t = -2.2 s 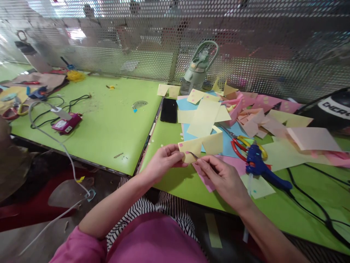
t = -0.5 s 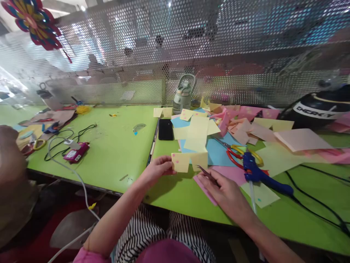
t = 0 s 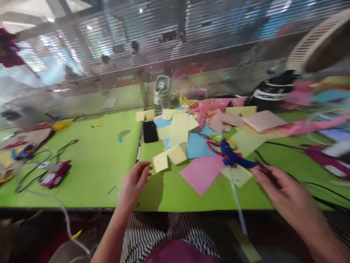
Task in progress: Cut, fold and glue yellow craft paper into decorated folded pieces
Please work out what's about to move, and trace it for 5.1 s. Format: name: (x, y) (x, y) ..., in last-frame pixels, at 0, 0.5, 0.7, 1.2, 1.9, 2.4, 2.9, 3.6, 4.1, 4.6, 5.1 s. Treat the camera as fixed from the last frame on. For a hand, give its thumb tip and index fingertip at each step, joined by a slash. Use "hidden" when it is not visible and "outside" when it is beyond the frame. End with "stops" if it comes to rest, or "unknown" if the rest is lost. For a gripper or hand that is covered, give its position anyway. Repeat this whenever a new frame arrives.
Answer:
folded yellow paper with notch and pink dots: (168, 156) (168, 156) (168, 156) (168, 156) (174, 154) (158, 140) (155, 162) (158, 164) stops
curved tweezers: (267, 173) (265, 186) (252, 178) (220, 166) (219, 174) (206, 164) (192, 151) (218, 195) (235, 179) (233, 171) (224, 168)
pink paper sheet: (202, 172) (202, 172) (202, 172) (202, 172) (202, 172) (202, 172) (202, 172) (202, 172) (212, 179) (205, 183) (199, 184)
left hand: (150, 168)/(151, 164) (185, 188)/(179, 196) (189, 188)/(190, 192) (196, 196)/(198, 182) (173, 167)/(176, 158) (158, 142)/(155, 145) (154, 159)/(150, 160) (189, 153)/(191, 155) (216, 181)/(214, 169) (205, 192)/(204, 175) (204, 193)/(202, 174)
right hand: (246, 170)/(247, 173) (250, 182)/(252, 186) (238, 173)/(237, 177) (219, 168)/(214, 167) (219, 172)/(212, 170) (199, 164)/(196, 164) (190, 152)/(189, 154) (212, 195)/(209, 183) (237, 181)/(235, 177) (231, 170)/(229, 168) (226, 167)/(226, 169)

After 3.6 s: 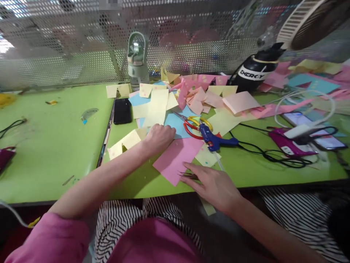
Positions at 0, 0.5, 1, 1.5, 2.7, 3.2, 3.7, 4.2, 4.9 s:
curved tweezers: (189, 175) (207, 158) (206, 151) (198, 149) (215, 152) (218, 153) (217, 153) (209, 152) (210, 151)
pink paper sheet: (176, 159) (182, 161) (175, 165) (171, 166) stops
left hand: (166, 134)/(168, 136) (188, 162)/(189, 150) (177, 172)/(178, 156) (175, 174)/(176, 155) (155, 179)/(160, 165) (161, 184)/(167, 171) (167, 189)/(175, 178) (168, 192)/(174, 180) (166, 194)/(173, 181)
right hand: (183, 176)/(182, 164) (209, 161)/(207, 156) (204, 151)/(203, 148) (200, 148)/(200, 149) (205, 154)/(211, 160) (205, 154)/(210, 159) (216, 155)/(218, 158) (211, 152)/(218, 158) (212, 151)/(219, 157)

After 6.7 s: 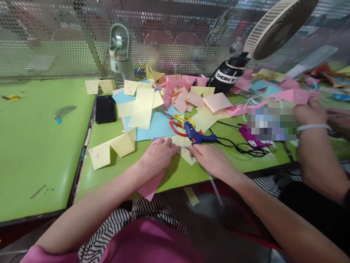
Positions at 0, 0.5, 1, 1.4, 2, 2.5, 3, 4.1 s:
curved tweezers: (188, 148) (188, 147) (187, 147) (188, 146) (154, 171) (131, 169) (132, 172) (105, 190)
blue hot glue gun: (194, 134) (194, 134) (194, 134) (194, 134) (194, 134) (194, 134) (194, 134) (161, 153)
tiny pink paper flower: hidden hidden hidden (183, 146) (149, 168) (125, 169) hidden hidden
left hand: (173, 151)/(179, 148) (174, 153)/(178, 148) (173, 152)/(179, 147) (174, 146)/(175, 144) (149, 171)/(154, 163) (126, 172)/(130, 158) (130, 169)/(131, 173) (102, 182)/(103, 185)
right hand: (189, 146)/(191, 158) (190, 145)/(192, 156) (189, 145)/(190, 157) (190, 145)/(190, 155) (155, 175)/(159, 184) (130, 169)/(140, 182) (134, 176)/(134, 183) (154, 163)/(154, 158)

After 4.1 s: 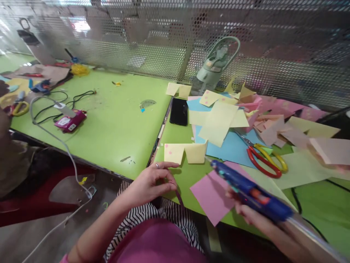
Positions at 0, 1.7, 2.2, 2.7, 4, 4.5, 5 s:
curved tweezers: (178, 196) (170, 177) stops
blue hot glue gun: (253, 193) hidden hidden (212, 182) (209, 181) (211, 181) (262, 180)
left hand: (177, 186)/(175, 189) (169, 162)/(168, 166) stops

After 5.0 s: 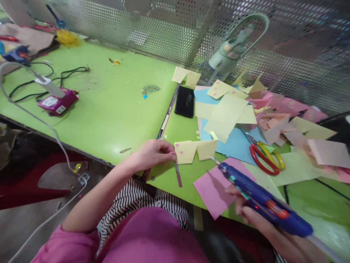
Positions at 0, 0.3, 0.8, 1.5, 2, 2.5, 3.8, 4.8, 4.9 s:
folded yellow paper with notch and pink dots: (196, 149) (196, 149) (196, 149) (196, 149) (196, 149) (196, 149) (214, 154) stops
curved tweezers: (178, 174) (178, 180) (226, 207) (224, 184) (251, 186) (242, 185) (224, 160) stops
blue hot glue gun: (266, 179) (293, 179) (293, 183) stops
tiny pink paper flower: hidden hidden hidden (213, 174) (218, 184) (216, 184) hidden hidden hidden
left hand: (177, 157)/(174, 159) (178, 165)/(173, 169) (217, 187)/(209, 187) (223, 186)/(214, 174) (220, 185)/(211, 186) (211, 182)/(209, 182) (203, 156)/(190, 152) (209, 163)/(193, 157) (208, 162)/(193, 157)

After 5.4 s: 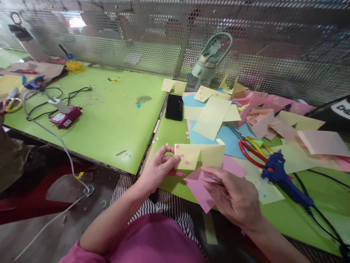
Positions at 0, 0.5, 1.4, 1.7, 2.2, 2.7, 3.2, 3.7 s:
folded yellow paper with notch and pink dots: (200, 155) (202, 159) (205, 162) (198, 158) (187, 141) (218, 142) (227, 143) (227, 143)
curved tweezers: (213, 183) (203, 189) (209, 192) (220, 188) (219, 173) (219, 159) (226, 155) (228, 158)
tiny pink paper flower: (187, 162) (190, 168) (191, 170) (183, 162) (174, 143) (201, 150) (209, 155) (208, 154)
left hand: (185, 154)/(177, 153) (188, 159)/(184, 158) (189, 160)/(185, 159) (182, 153)/(180, 154) (180, 146)/(174, 135) (198, 148)/(197, 143) (207, 153)/(202, 143) (206, 151)/(203, 141)
right hand: (204, 179)/(196, 172) (202, 181)/(189, 171) (206, 182)/(195, 166) (214, 180)/(205, 169) (209, 172)/(206, 169) (207, 158)/(202, 160) (213, 155)/(214, 160) (211, 154)/(211, 161)

